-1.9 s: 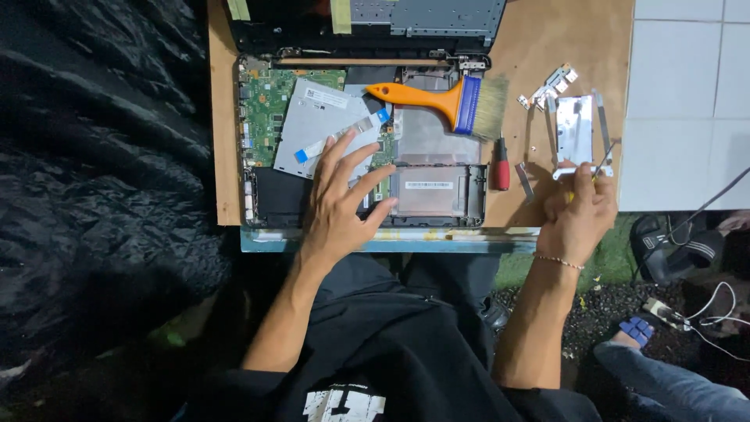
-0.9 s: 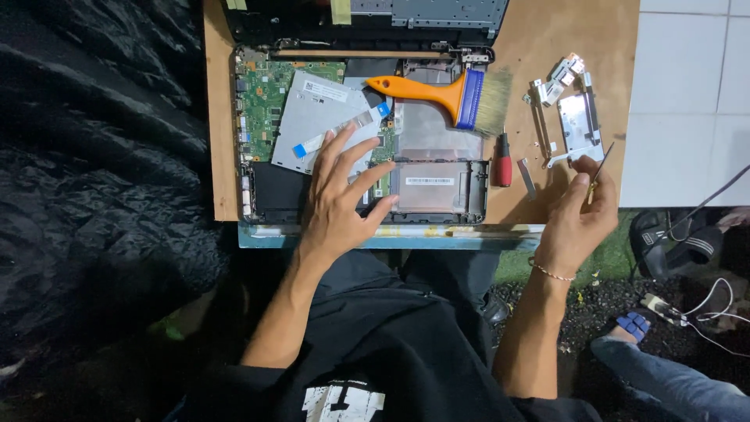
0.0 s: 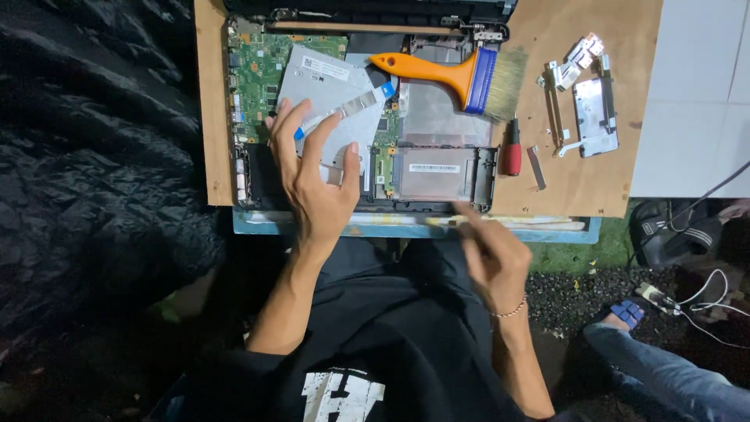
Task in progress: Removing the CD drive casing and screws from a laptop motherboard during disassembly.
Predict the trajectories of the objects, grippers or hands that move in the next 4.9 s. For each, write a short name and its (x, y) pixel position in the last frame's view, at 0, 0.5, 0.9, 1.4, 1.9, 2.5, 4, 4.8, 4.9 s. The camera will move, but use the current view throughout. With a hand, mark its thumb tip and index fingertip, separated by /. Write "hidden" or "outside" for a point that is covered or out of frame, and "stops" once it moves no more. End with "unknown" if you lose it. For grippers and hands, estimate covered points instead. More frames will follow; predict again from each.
small yellow screwdriver: hidden hidden hidden hidden (419, 258) hidden hidden (412, 225) (407, 226)
left hand: (352, 141)/(339, 117) (338, 181)/(337, 168) (318, 166)/(308, 148) (316, 165)/(307, 148) (328, 164)/(315, 143) (333, 165)/(309, 132) (379, 136)/(353, 78) stops
right hand: (466, 227)/(456, 211) (528, 231)/(512, 223) (477, 232)/(476, 222) (483, 239)/(476, 224) (424, 240)/(412, 223) (519, 236)/(493, 208) (544, 189)/(535, 172) (401, 213)/(402, 196) (401, 214)/(395, 196)

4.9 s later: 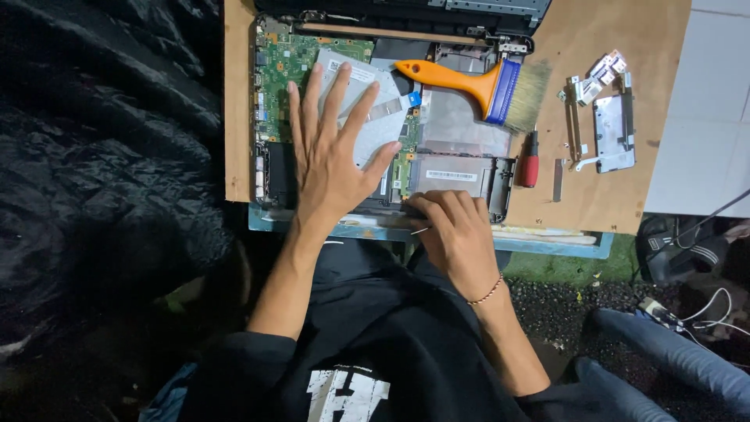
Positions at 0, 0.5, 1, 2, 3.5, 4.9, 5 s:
silver CD drive: (357, 111) (358, 112) (364, 119) (359, 119) (368, 131) (343, 111) (343, 113)
ribbon cable with blue ends: (377, 111) (373, 112) (388, 129) (473, 144) (473, 146) (467, 193) (460, 197)
small yellow screwdriver: (423, 230) (436, 227) (460, 218) hidden hidden hidden hidden
left hand: (400, 139)/(379, 82) (397, 153)/(375, 83) (401, 168)/(380, 101) (396, 164)/(380, 97) (399, 179)/(385, 91) (375, 156)/(335, 77) (374, 156)/(335, 79)
right hand: (418, 217)/(413, 199) (408, 218)/(427, 181) (451, 191)/(460, 174) (519, 172)/(519, 150) (517, 183)/(519, 170) (492, 198)/(497, 179) (485, 199)/(488, 181)

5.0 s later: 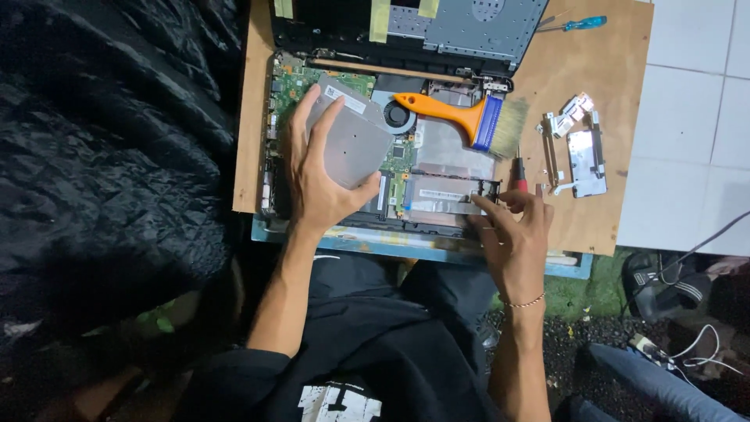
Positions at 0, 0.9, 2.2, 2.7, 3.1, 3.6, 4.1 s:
silver CD drive: (348, 134) (365, 152) (358, 148) (357, 147) (332, 130) (310, 114) (291, 123)
ribbon cable with blue ends: (450, 206) (441, 194) stops
orange-handled paintbrush: (472, 118) (472, 118) (527, 118) (524, 124) (528, 147) stops
left hand: (374, 172)/(343, 103) (385, 202)/(349, 113) (315, 129)/(309, 111) (313, 128)/(308, 110) (279, 127)/(276, 109) (286, 127)/(249, 103) (288, 145)/(273, 129)
right hand: (473, 216)/(476, 200) (392, 178)/(379, 183) (518, 130)/(533, 121) (523, 133)/(533, 134) (495, 167)/(470, 145) (461, 179)/(443, 159) (459, 181)/(445, 163)

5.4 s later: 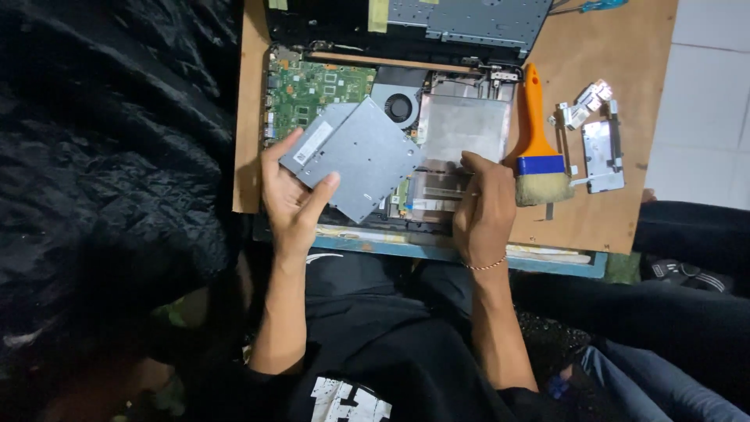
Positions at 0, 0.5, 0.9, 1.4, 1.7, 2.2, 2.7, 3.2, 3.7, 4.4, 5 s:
orange-handled paintbrush: (538, 145) (538, 145) (533, 144) (466, 139) (454, 134) stops
left hand: (334, 176)/(295, 133) (339, 176)/(306, 135) (345, 176)/(304, 133) (343, 174)/(304, 133) (343, 173)/(303, 133) (344, 173)/(302, 131) (346, 175)/(305, 133) (347, 174)/(307, 133) (344, 175)/(305, 134) (345, 173)/(305, 131) (337, 170)/(309, 127)
right hand: (484, 177)/(461, 156) (539, 162)/(559, 155) (506, 169)/(547, 140) (433, 172)/(479, 129) (424, 162)/(472, 123) (585, 159)/(590, 157) (572, 165)/(578, 162) (566, 168)/(568, 169) (586, 169)/(574, 175) (590, 174)/(574, 184) (543, 165)/(548, 169)

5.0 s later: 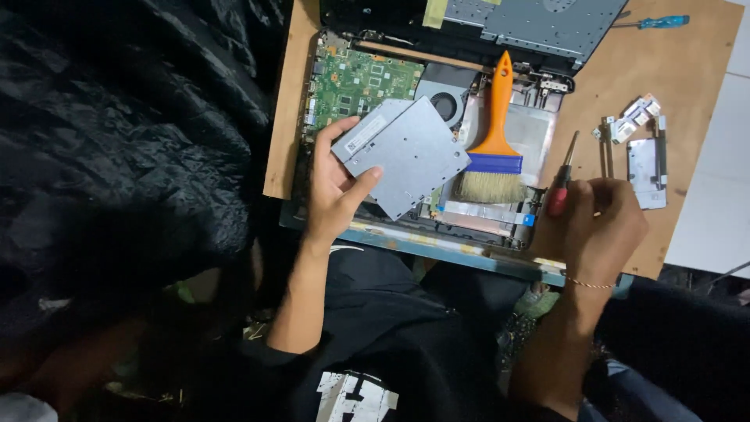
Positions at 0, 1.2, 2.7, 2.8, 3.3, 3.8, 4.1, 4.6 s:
silver CD drive: (401, 156) (403, 159) (394, 137) (393, 137) (385, 141) (388, 145) (385, 143) (382, 140)
small yellow screwdriver: hidden hidden (430, 215) (431, 213) (440, 210) (445, 205) (448, 198) (438, 196)
left hand: (379, 169)/(355, 122) (386, 182)/(364, 139) (367, 172)/(349, 141) (370, 175)/(349, 138) (368, 172)/(354, 124) (392, 183)/(391, 169) (390, 181)/(389, 167) (389, 176)/(387, 163)
right hand: (582, 183)/(586, 187) (591, 168)/(597, 173) (408, 187)/(404, 185) (409, 186)/(405, 184) (412, 182)/(416, 178) (410, 181)/(413, 181) (429, 190)/(421, 168) (441, 204)/(440, 190)

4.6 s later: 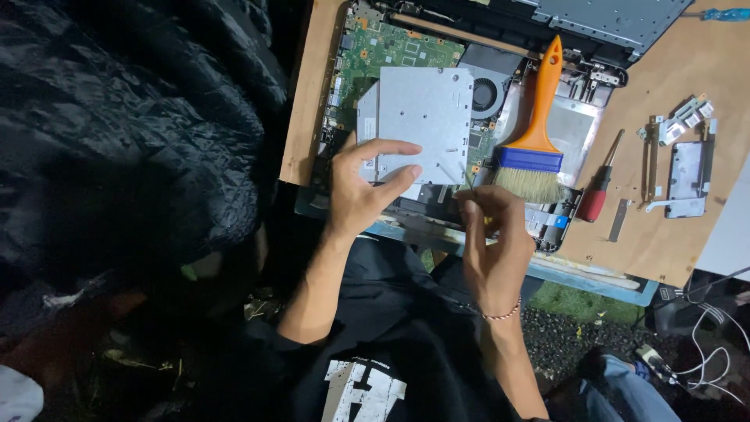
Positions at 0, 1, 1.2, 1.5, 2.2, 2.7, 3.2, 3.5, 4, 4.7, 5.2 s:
small yellow screwdriver: (472, 190) (466, 196) (471, 193) (470, 194) (468, 194) (464, 196) (460, 202) stops
right hand: (475, 199)/(476, 184) (475, 203)/(470, 191) (482, 200)/(475, 187) (479, 200)/(474, 189) (478, 201)/(473, 191) (475, 203)/(470, 193) (472, 208)/(464, 197) (472, 209)/(465, 199) (470, 208)/(462, 197) (463, 212)/(458, 200) (464, 211)/(458, 199)

